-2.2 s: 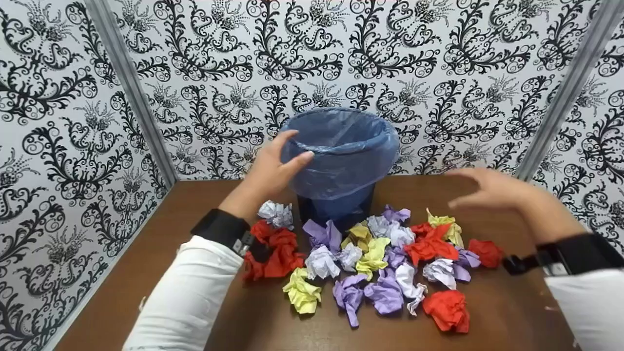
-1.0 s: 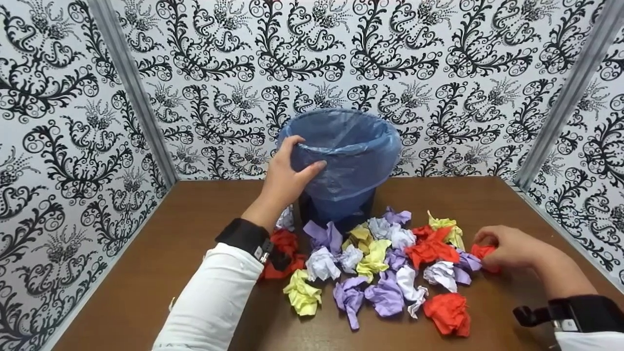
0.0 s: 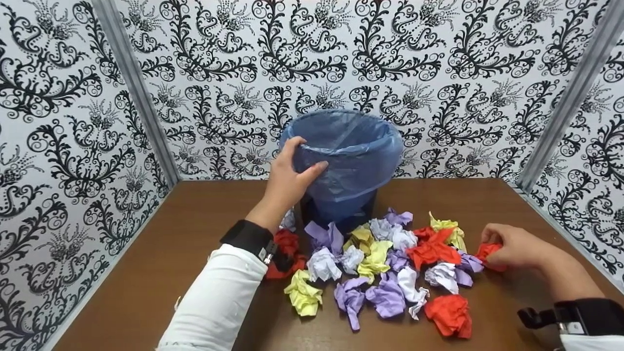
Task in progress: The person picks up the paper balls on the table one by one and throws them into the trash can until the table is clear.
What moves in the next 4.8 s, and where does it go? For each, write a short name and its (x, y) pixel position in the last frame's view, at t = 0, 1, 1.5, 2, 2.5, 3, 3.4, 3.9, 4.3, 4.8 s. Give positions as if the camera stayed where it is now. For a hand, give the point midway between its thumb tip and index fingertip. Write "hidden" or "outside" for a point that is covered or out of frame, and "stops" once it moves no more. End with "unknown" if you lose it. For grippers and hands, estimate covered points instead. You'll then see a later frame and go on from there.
small red paper ball: (490, 255) (492, 221) (488, 167) (447, 110) (391, 99) (356, 121) (349, 134) stops
right hand: (490, 257) (494, 225) (488, 171) (448, 117) (392, 104) (360, 123) (349, 138) stops

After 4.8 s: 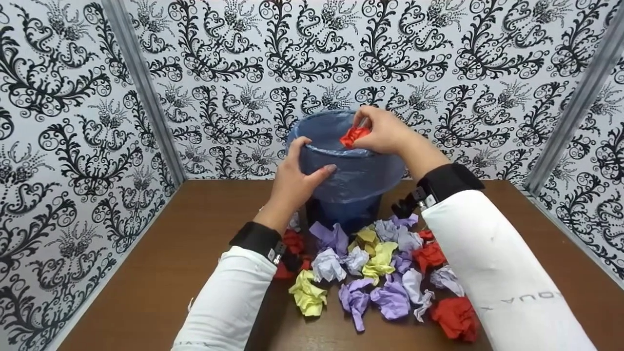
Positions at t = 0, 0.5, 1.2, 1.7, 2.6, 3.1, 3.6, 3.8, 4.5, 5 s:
yellow paper ball: (452, 231) (452, 231) (452, 231) (452, 231) (452, 231) (452, 229) (457, 230) (462, 231) (476, 228) (477, 227)
right hand: (354, 140) (356, 138) (403, 143) (461, 196) (459, 236) (461, 241) (468, 244) (472, 243) (482, 233) (485, 232)

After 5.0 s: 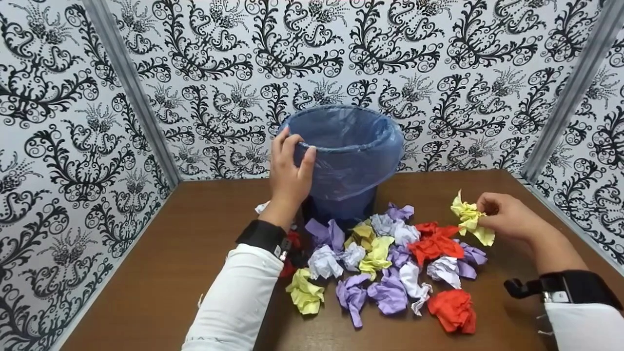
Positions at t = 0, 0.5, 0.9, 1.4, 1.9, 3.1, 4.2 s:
yellow paper ball: (472, 218) (476, 212) (477, 203) (479, 192) (478, 148) (372, 77) (332, 131)
right hand: (481, 223) (486, 217) (486, 208) (489, 195) (488, 150) (385, 79) (345, 131)

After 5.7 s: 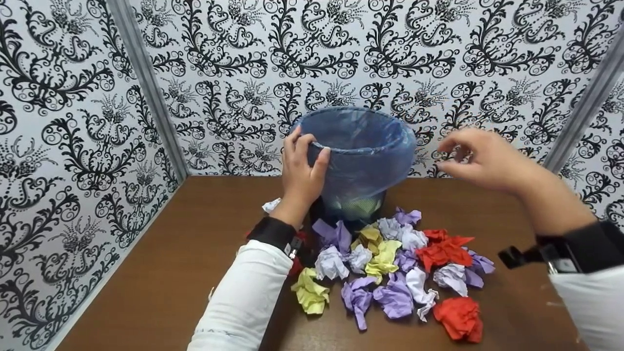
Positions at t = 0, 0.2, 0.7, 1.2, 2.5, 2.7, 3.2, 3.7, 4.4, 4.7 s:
purple paper ball: (479, 268) (479, 268) (479, 268) (479, 268) (480, 268) (480, 267) (483, 265) (484, 263) (488, 257) (494, 248)
right hand: (440, 163) (456, 192) (476, 243) (472, 260) (475, 267) (479, 268) (480, 264) (486, 261) (488, 254) (490, 247)

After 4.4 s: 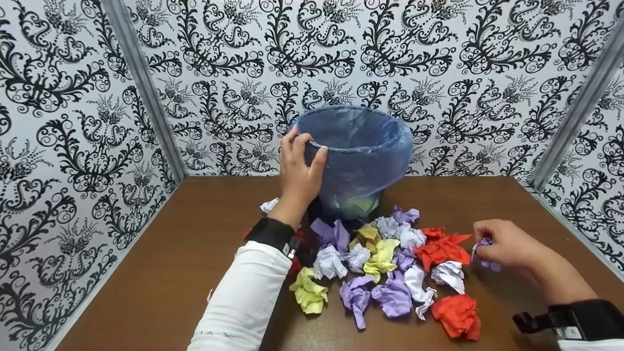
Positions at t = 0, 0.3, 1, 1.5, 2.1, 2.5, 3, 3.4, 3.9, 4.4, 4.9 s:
purple paper ball: (486, 254) (492, 246) (490, 170) (439, 116) (378, 112) (373, 120) hidden hidden hidden hidden hidden
right hand: (486, 251) (488, 244) (482, 173) (438, 117) (380, 112) (375, 121) (374, 132) (386, 127) (427, 153) (439, 226) (443, 245)

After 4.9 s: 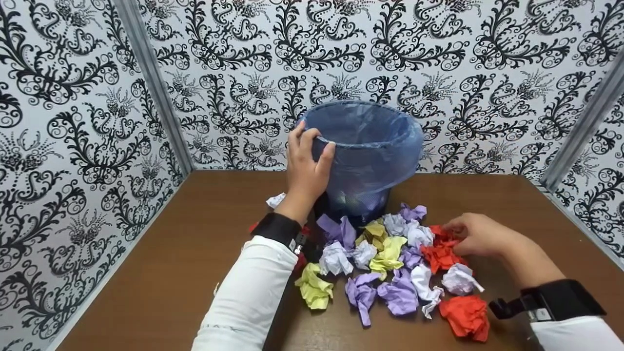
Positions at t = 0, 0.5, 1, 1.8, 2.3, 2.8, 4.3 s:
small red paper ball: (442, 233) (447, 236) (454, 233) (457, 240) (463, 245) (468, 243) (481, 200)
right hand: (451, 244) (453, 245) (462, 239) (464, 242) (469, 244) (472, 240) (479, 195)

